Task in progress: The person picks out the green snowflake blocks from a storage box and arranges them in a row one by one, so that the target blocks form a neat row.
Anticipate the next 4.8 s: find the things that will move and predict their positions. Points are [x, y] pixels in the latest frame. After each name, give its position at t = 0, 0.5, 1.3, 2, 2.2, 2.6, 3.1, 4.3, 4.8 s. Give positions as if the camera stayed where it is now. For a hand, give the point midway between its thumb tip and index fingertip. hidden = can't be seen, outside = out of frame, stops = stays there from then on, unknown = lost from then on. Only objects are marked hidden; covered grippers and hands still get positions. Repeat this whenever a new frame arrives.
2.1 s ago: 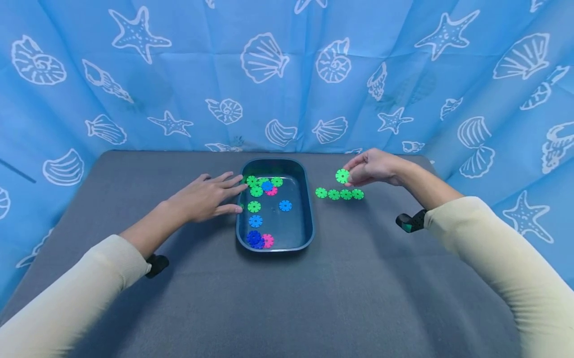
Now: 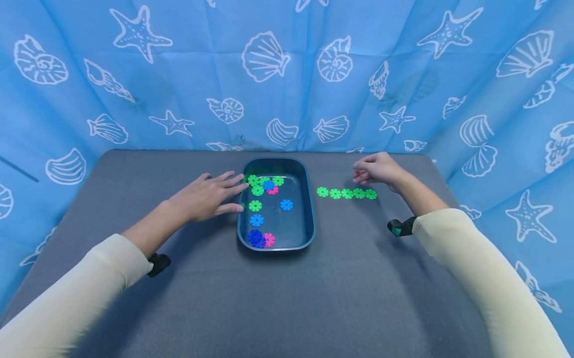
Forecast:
green snowflake block: [255, 206] [255, 206] [255, 206] [246, 207] [245, 209] [246, 208] [251, 210] [326, 187] [358, 181]
right hand: [360, 168] [304, 164] [271, 188] [252, 204] [250, 205] [251, 204] [257, 203] [337, 181] [368, 176]

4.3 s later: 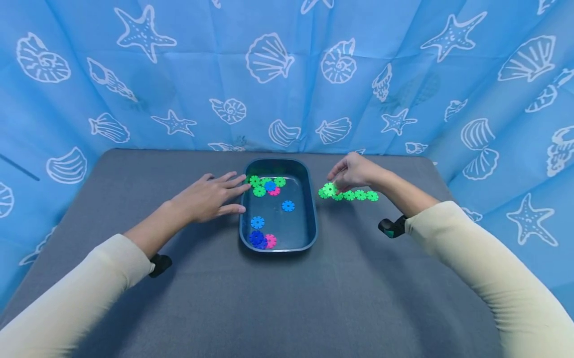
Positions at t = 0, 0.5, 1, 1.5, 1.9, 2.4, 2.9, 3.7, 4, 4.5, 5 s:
green snowflake block: [329, 189] [360, 183] [384, 191] [385, 195] stops
right hand: [339, 183] [371, 177] [397, 185] [397, 191] [397, 191] [390, 176] [343, 150] [274, 169] [269, 175] [264, 178] [263, 187]

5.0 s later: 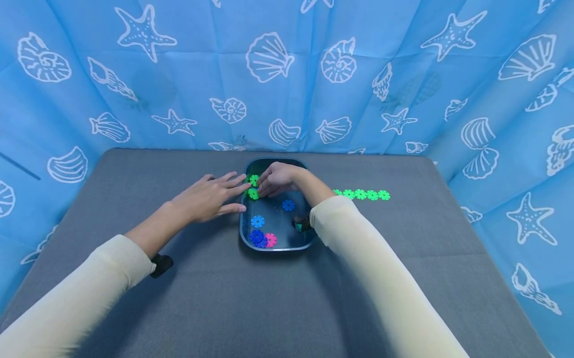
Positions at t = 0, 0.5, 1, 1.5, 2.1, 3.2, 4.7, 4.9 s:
green snowflake block: [254, 194] [249, 193] [250, 192] [254, 190] [276, 179] [394, 182] [395, 195] [395, 195]
right hand: [263, 186] [256, 191] [255, 190] [260, 184] [288, 174] [405, 181] [401, 176] [385, 160]

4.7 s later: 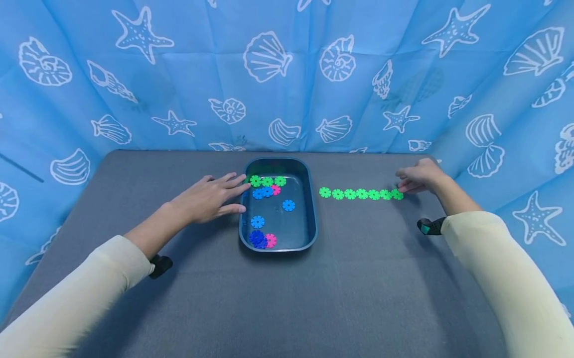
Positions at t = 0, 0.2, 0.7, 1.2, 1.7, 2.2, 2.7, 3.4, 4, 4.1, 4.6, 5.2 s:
green snowflake block: [256, 181] [256, 181] [256, 181] [256, 181] [256, 181] [254, 183] [250, 182] [252, 184] [260, 178] [267, 176] [322, 170] [388, 184]
right hand: [404, 175] [387, 159] [331, 141] [281, 153] [262, 173] [264, 177] [256, 178] [257, 181] [271, 175] [278, 173] [331, 167] [398, 182]

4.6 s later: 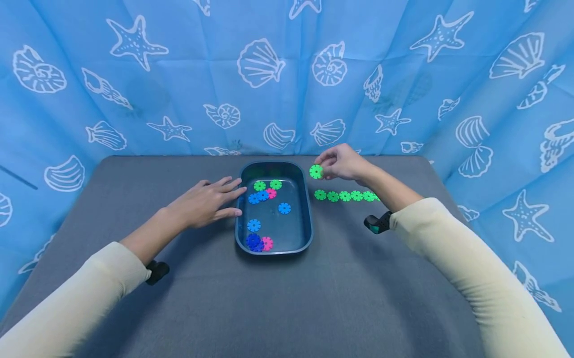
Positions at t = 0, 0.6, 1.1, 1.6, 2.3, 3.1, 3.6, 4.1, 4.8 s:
green snowflake block: [316, 172] [381, 185] [403, 192] stops
right hand: [325, 169] [391, 183] [413, 191] [413, 187] [416, 184] [394, 162] [317, 153] [280, 162] [264, 176]

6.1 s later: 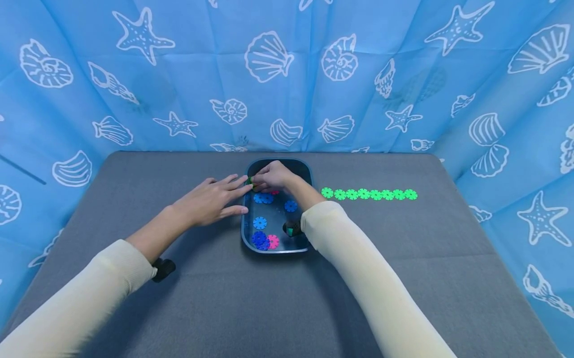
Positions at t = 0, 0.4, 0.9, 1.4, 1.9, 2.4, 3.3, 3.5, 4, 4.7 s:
green snowflake block: [252, 183] [252, 183] [258, 180] [284, 167] [353, 158] [409, 161] [423, 192] [423, 192] [423, 195] hidden
right hand: [258, 179] [258, 179] [267, 176] [294, 163] [366, 155] [420, 159] [434, 189] [434, 191] [432, 179] [354, 149]

